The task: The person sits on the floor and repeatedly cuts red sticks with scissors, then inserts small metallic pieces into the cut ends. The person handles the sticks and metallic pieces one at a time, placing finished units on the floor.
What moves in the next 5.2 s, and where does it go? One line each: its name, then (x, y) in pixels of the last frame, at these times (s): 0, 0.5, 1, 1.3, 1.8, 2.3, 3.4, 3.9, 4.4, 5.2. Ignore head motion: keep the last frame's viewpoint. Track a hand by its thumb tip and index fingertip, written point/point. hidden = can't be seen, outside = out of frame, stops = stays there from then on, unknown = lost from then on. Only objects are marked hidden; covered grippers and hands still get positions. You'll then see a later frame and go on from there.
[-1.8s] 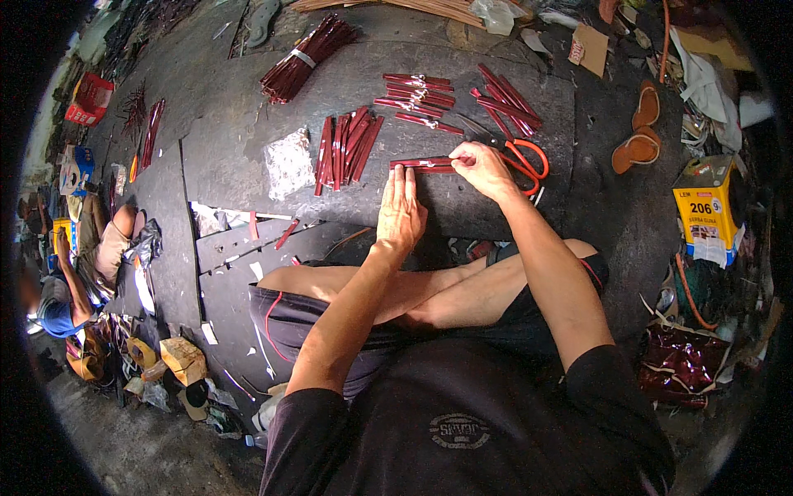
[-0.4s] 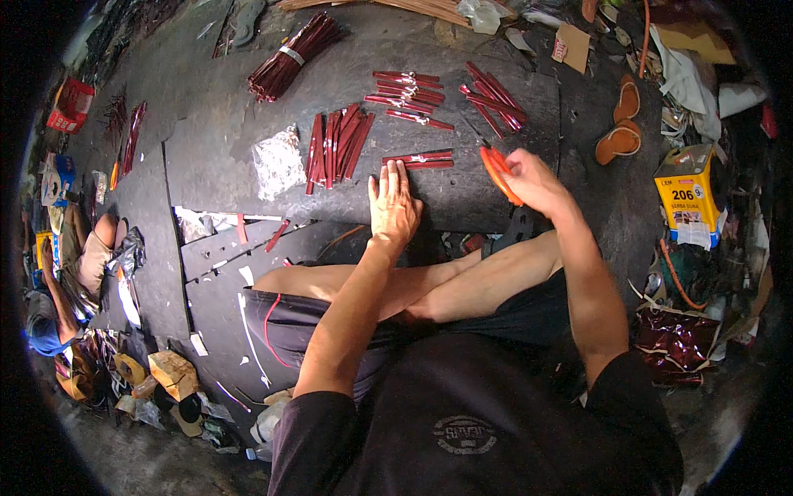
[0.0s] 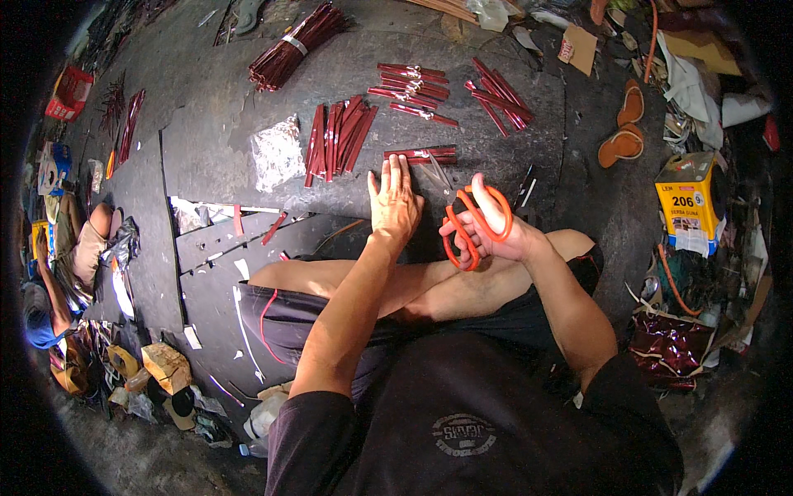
orange-handled scissors: (463, 211) (459, 206) (458, 205) (462, 194) (461, 178) (451, 205) (465, 178) (461, 171) (458, 173) (461, 194)
right hand: (482, 176)/(449, 237) (475, 171)/(444, 232) (469, 172)/(449, 232) (458, 154)/(462, 222) (453, 133)/(465, 212) (457, 172)/(445, 234) (460, 127)/(461, 215) (453, 118)/(465, 206) (446, 127)/(457, 208) (465, 157)/(462, 225)

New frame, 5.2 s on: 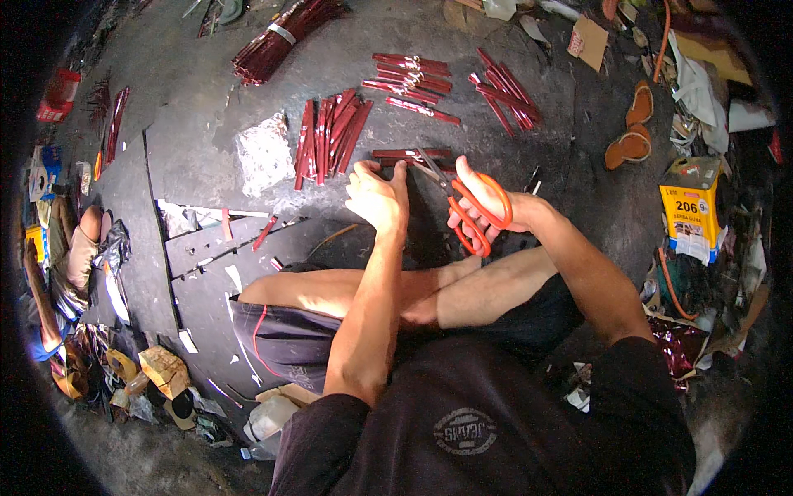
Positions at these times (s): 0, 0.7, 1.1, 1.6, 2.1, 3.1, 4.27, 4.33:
orange-handled scissors: (462, 198) (478, 210) (476, 207) (473, 186) (465, 193) (507, 168) stops
flat glossy red strip: (408, 164) (410, 162) (408, 161) (413, 163) (413, 163) (362, 208) (295, 192) (294, 194)
left hand: (401, 166)/(373, 168) (401, 165)/(373, 167) (400, 166)/(373, 168) (462, 190)/(477, 199) (447, 190)/(455, 197) (340, 197)/(341, 194) (272, 182)/(287, 175) (269, 186)/(283, 178)
right hand: (468, 160)/(462, 229) (493, 164)/(465, 239) (489, 160)/(464, 237) (476, 127)/(467, 219) (463, 143)/(460, 221) (495, 170)/(520, 142) (261, 149)/(259, 142) (256, 132)/(258, 128)

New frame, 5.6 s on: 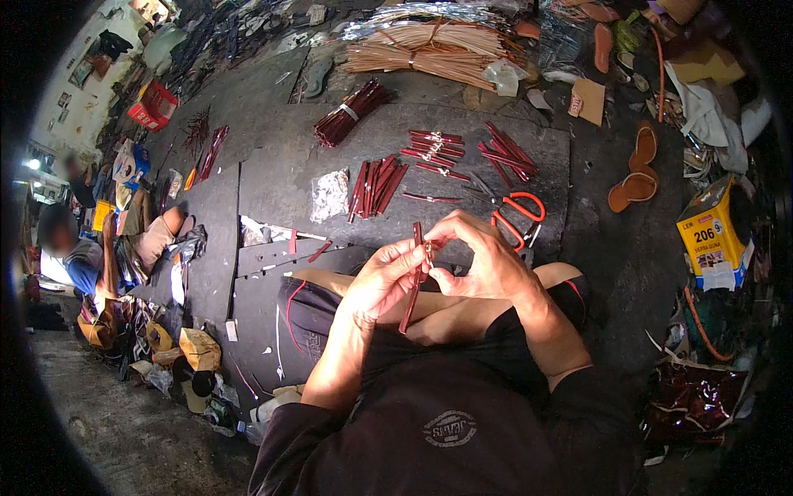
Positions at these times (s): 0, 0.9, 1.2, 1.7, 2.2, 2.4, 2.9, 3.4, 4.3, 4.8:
flat glossy red strip: (415, 278) (423, 267) (409, 232) (409, 225) (414, 225) (417, 229) (412, 232) (416, 227) stops
small metal buckle: (429, 252) (425, 246) (449, 218) (422, 238) stops
left hand: (416, 250)/(431, 247) (424, 250)/(427, 255) (387, 225)/(399, 223) (394, 229)/(400, 216) (403, 233)/(406, 219) (410, 240)/(409, 224) (420, 247)/(407, 224) (419, 245)/(404, 226) (419, 248)/(405, 228) (421, 245)/(411, 221)
right hand: (435, 270)/(435, 240) (440, 251)/(435, 237) (458, 220)/(452, 206) (437, 239)/(432, 234) (435, 239)/(435, 231) (437, 238)/(435, 231) (430, 244)/(432, 233) (431, 244)/(432, 232) stops

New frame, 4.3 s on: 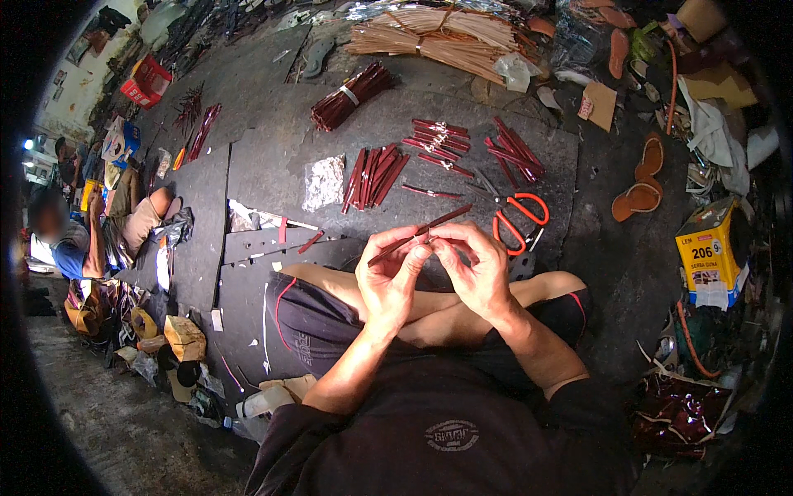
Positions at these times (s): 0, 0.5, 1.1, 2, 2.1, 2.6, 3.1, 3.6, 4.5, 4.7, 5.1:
flat glossy red strip: (421, 232) (422, 228) (424, 229) (420, 244) (418, 247) (418, 254) (428, 235) (435, 234) (428, 236) stops
small metal buckle: (424, 239) (427, 236) (424, 238) (424, 248) (423, 251) (422, 257) (429, 245) (434, 242) (429, 247) stops
left hand: (424, 252)/(410, 229) (427, 249)/(417, 221) (424, 247)/(416, 221) (429, 260)/(419, 235) (429, 266)/(418, 239) (434, 275)/(420, 240) (418, 253)/(414, 231) (426, 257)/(424, 244) (418, 243)/(417, 229) stops
right hand: (435, 246)/(437, 231) (436, 245)/(434, 229) (436, 249)/(437, 234) (440, 252)/(432, 239) (439, 254)/(431, 244) (440, 261)/(435, 250) (446, 251)/(441, 237) (438, 258)/(445, 235) (431, 257)/(441, 238) stops

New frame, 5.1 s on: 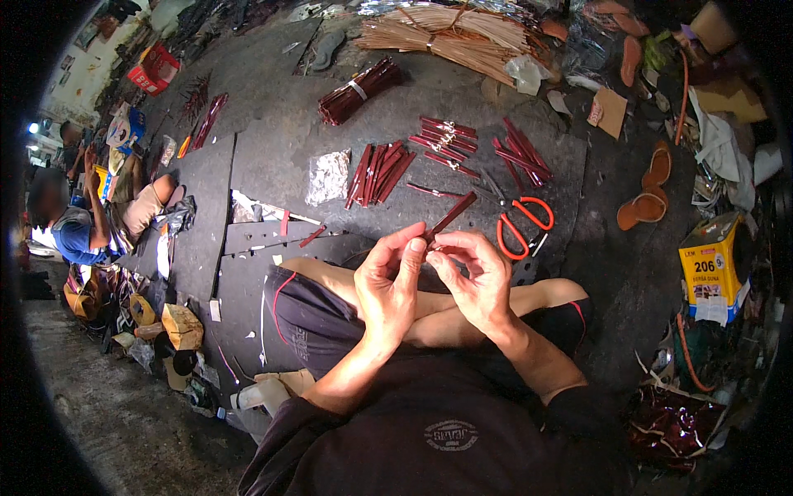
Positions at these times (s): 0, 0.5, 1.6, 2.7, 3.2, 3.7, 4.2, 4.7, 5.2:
flat glossy red strip: (430, 234) (427, 238) (423, 263) (426, 271) (427, 264) (432, 268) (430, 270) (433, 278) (425, 254)
small metal buckle: (431, 246) (428, 251) (422, 268) (425, 273) (426, 268) (431, 274) (428, 274) (432, 282) hidden
left hand: (421, 245)/(419, 226) (417, 249)/(419, 229) (423, 277)/(421, 255) (424, 281)/(420, 259) (419, 272)/(411, 254) (422, 283)/(415, 264) (419, 281)/(413, 263) (425, 290)/(417, 274) (408, 258)/(397, 226)
right hand: (435, 258)/(442, 240) (438, 256)/(442, 243) (433, 275)/(435, 250) (436, 277)/(441, 264) (437, 272)/(445, 253) (440, 282)/(448, 247) (440, 281)/(442, 261) (442, 287)/(441, 271) (446, 278)/(454, 230)

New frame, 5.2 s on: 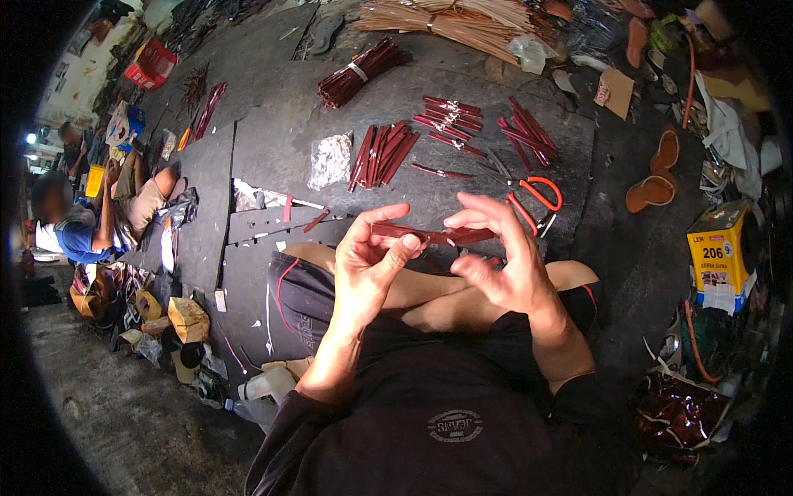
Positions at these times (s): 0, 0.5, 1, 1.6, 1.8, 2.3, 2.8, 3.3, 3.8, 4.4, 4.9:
flat glossy red strip: (431, 236) (435, 250) (424, 239) (420, 224) (420, 209) (423, 174) (425, 171) (422, 231) (430, 226) (436, 243) (429, 246)
small metal buckle: hidden hidden hidden (423, 224) (424, 209) (423, 171) (425, 170) (428, 234) (438, 228) (441, 247) (437, 250)
left hand: (414, 240)/(402, 207) (427, 251)/(426, 241) (409, 238)/(412, 228) (362, 230)/(373, 216) (366, 223)/(379, 208) (402, 217)/(415, 209) (398, 215)/(412, 209) (410, 228)/(396, 210) (413, 228)/(411, 206) (422, 241)/(421, 222) (417, 246)/(417, 228)
right hand: (454, 261)/(461, 210) (453, 262)/(450, 252) (448, 248)/(445, 238) (476, 219)/(462, 207) (465, 211)/(454, 202) (458, 203)/(443, 199) (460, 201)/(447, 195) (442, 246)/(447, 231) (450, 249)/(465, 213) (458, 251)/(445, 235) (448, 256)/(448, 249)

